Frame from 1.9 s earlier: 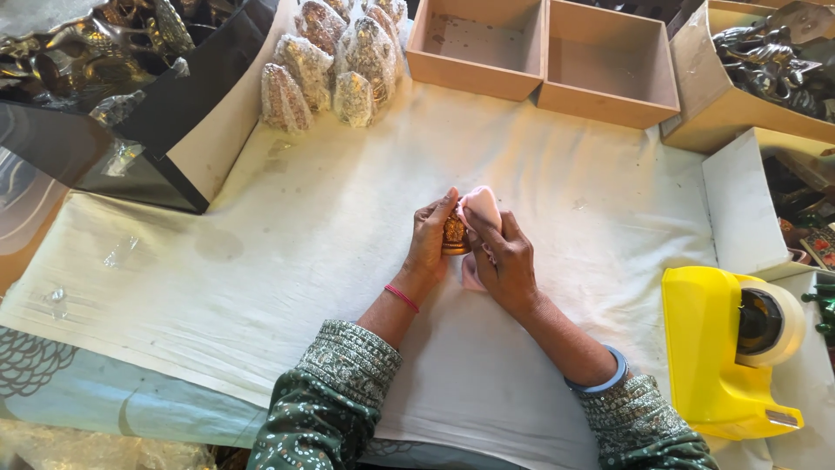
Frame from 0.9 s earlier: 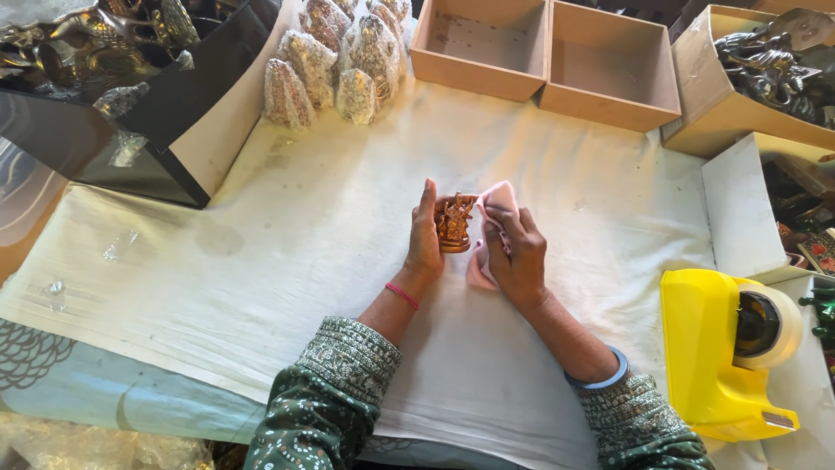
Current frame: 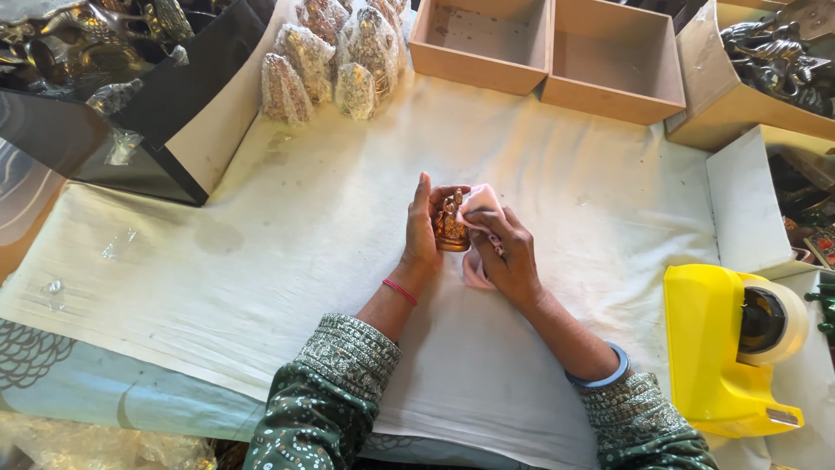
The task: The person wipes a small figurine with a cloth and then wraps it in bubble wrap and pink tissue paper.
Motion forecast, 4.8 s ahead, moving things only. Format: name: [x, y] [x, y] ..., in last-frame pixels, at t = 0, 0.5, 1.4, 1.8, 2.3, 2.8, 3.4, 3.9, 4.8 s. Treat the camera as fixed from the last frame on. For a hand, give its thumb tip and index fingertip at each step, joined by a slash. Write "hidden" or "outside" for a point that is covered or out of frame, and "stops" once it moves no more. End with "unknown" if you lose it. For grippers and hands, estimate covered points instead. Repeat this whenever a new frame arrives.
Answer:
small copper-brown figurine: [451, 223] [460, 229] [459, 220] [453, 219] [448, 219] [444, 219] [439, 221] [443, 218] [451, 200]
pink cloth: [480, 225] [481, 242] [480, 235] [481, 236] [473, 238] [474, 240] [474, 231] [472, 235] [483, 234]
left hand: [420, 176]/[465, 189] [463, 192]/[468, 203] [451, 183]/[467, 197] [442, 181]/[460, 194] [439, 178]/[461, 194] [436, 178]/[459, 197] [434, 178]/[461, 196] [438, 178]/[462, 197] [462, 192]/[461, 187]
right hand: [476, 232]/[471, 217] [476, 225]/[475, 228] [474, 223]/[471, 209] [478, 222]/[472, 219] [468, 234]/[465, 227] [468, 237]/[463, 226] [450, 255]/[456, 230] [459, 259]/[456, 241] [474, 235]/[469, 212]

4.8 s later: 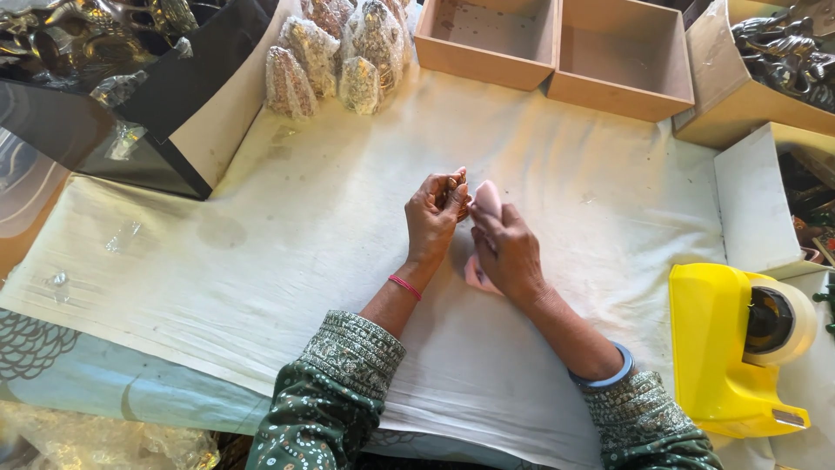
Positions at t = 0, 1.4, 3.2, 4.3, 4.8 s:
pink cloth: [485, 228] [472, 239] [525, 218] hidden hidden
left hand: [464, 186]/[463, 181] [465, 186]/[465, 195] [404, 406]/[411, 358] outside outside
right hand: [476, 230]/[471, 207] [469, 241]/[478, 207] [520, 200]/[523, 197] unknown

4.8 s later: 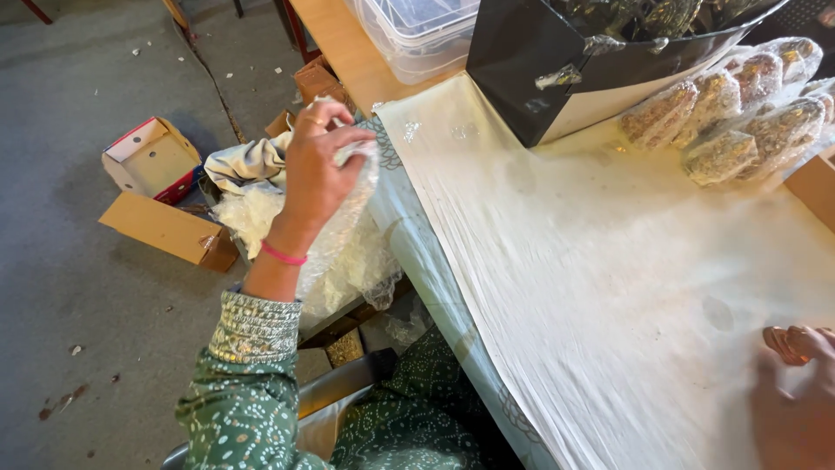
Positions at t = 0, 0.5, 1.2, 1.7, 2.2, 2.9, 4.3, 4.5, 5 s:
large clear bubble wrap sheet: [342, 209] [391, 180] [358, 186] [354, 218] stops
small bubble wrap piece: hidden hidden hidden [308, 233] [323, 238] [673, 279] [649, 353] [655, 343] [618, 283]
left hand: [363, 147]/[369, 134] [373, 187]/[384, 154] [283, 265]/[277, 264] [270, 234]/[272, 234] [345, 263]/[347, 248] [656, 225]/[645, 238] [536, 306]/[558, 267] [280, 203]/[245, 189] [309, 217]/[283, 188]
right hand: [752, 352]/[784, 349] [447, 196]/[446, 173] [400, 257]/[393, 216] [392, 279]/[365, 260] [442, 351]/[430, 328] [683, 354]/[794, 316] [685, 390]/[680, 344] [676, 362]/[685, 342] [626, 300]/[636, 286]

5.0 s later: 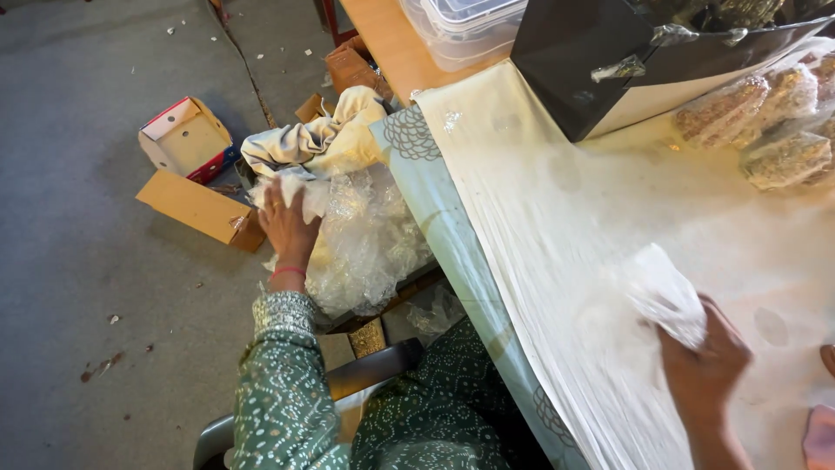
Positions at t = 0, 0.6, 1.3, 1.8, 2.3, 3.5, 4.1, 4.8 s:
small bubble wrap piece: [652, 295] [378, 186] [388, 209] hidden hidden hidden hidden hidden
small bubble wrap piece: hidden hidden hidden [299, 232] [332, 210] [360, 232] [412, 210] [584, 245]
left hand: [318, 216]/[289, 188] [294, 236]/[268, 220] [294, 217]/[273, 209] [304, 261]/[295, 257] [374, 243]/[376, 228] [291, 207]/[283, 194] [277, 210]/[268, 190] [373, 239]/[367, 219]
right hand: [661, 314]/[672, 299] [403, 235]/[382, 211] [405, 246]/[400, 236] [404, 251]/[400, 240] [375, 261]/[382, 195] [386, 284]/[400, 266] [454, 218]/[451, 203] [626, 277]/[619, 251]

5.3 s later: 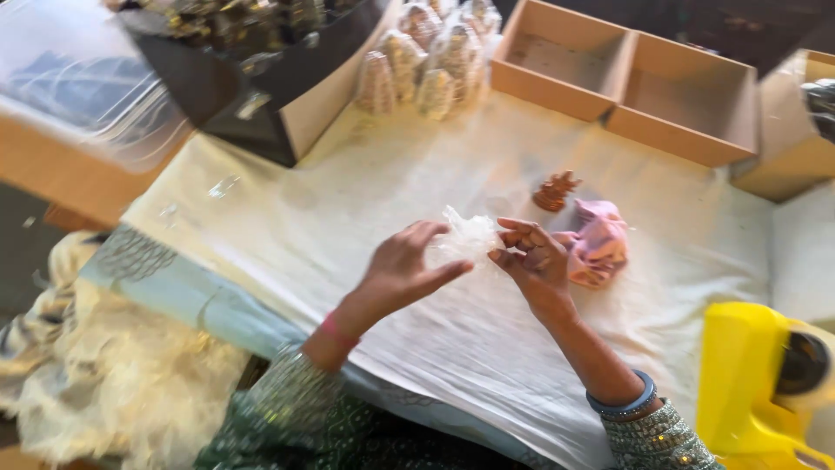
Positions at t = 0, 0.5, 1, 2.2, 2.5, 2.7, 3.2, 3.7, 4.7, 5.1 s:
small bubble wrap piece: [466, 239] [486, 218] [527, 243] [545, 244] [532, 235] [526, 238] [535, 249] [550, 247] [550, 257] [572, 269]
left hand: [460, 256]/[441, 230] [471, 193]/[478, 199] [502, 212]/[496, 225] [528, 239]/[514, 209] [496, 213]/[497, 201] [486, 209]/[492, 209] [505, 217]/[505, 222] [520, 241]/[526, 234] [539, 277]/[549, 252] [576, 302]/[565, 287]
right hand: [494, 254]/[501, 221] [584, 234]/[590, 221] [566, 242]/[564, 239] [597, 240]/[584, 229] [587, 243]/[583, 235] [575, 253]/[595, 220] [572, 247]/[569, 235] [593, 236]/[581, 246] [574, 238]/[576, 241] [566, 244]/[572, 237]

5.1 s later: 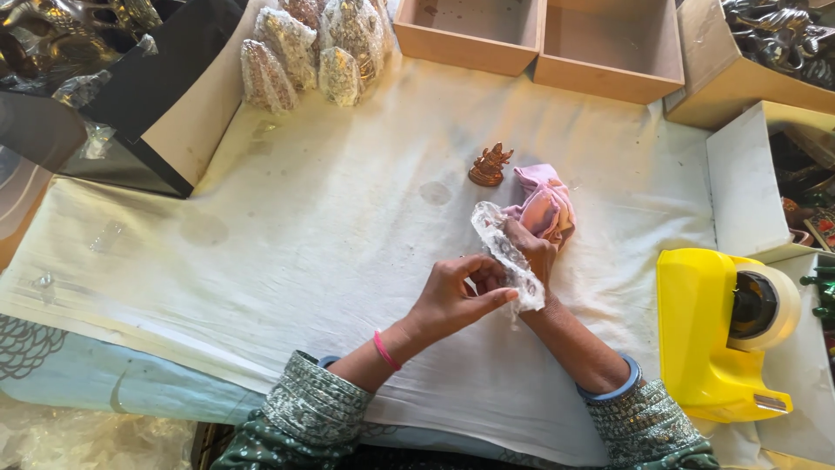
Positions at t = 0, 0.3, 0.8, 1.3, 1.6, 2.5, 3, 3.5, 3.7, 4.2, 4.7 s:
small bubble wrap piece: [508, 255] [505, 247] [499, 226] [503, 223] [492, 233] [444, 212] [439, 222] [492, 236] [462, 238] [462, 241] [491, 198]
left hand: [515, 296]/[502, 279] [517, 288]/[496, 263] [496, 273]/[492, 265] [433, 226]/[424, 220] [467, 234]/[440, 206] [388, 198]/[404, 215] [370, 192]/[359, 187] [493, 268]/[473, 211] [437, 234]/[444, 217] [418, 215]/[432, 219] [440, 218]/[455, 223]
right hand: [499, 225]/[504, 216] [493, 233]/[494, 220] [527, 206]/[530, 203] [561, 188]/[560, 204] [520, 203]/[519, 207] [472, 238]/[483, 240] [506, 216]/[499, 213] [509, 219]/[505, 216] [489, 223]/[495, 217] [507, 209]/[500, 223] [546, 194]/[538, 204]

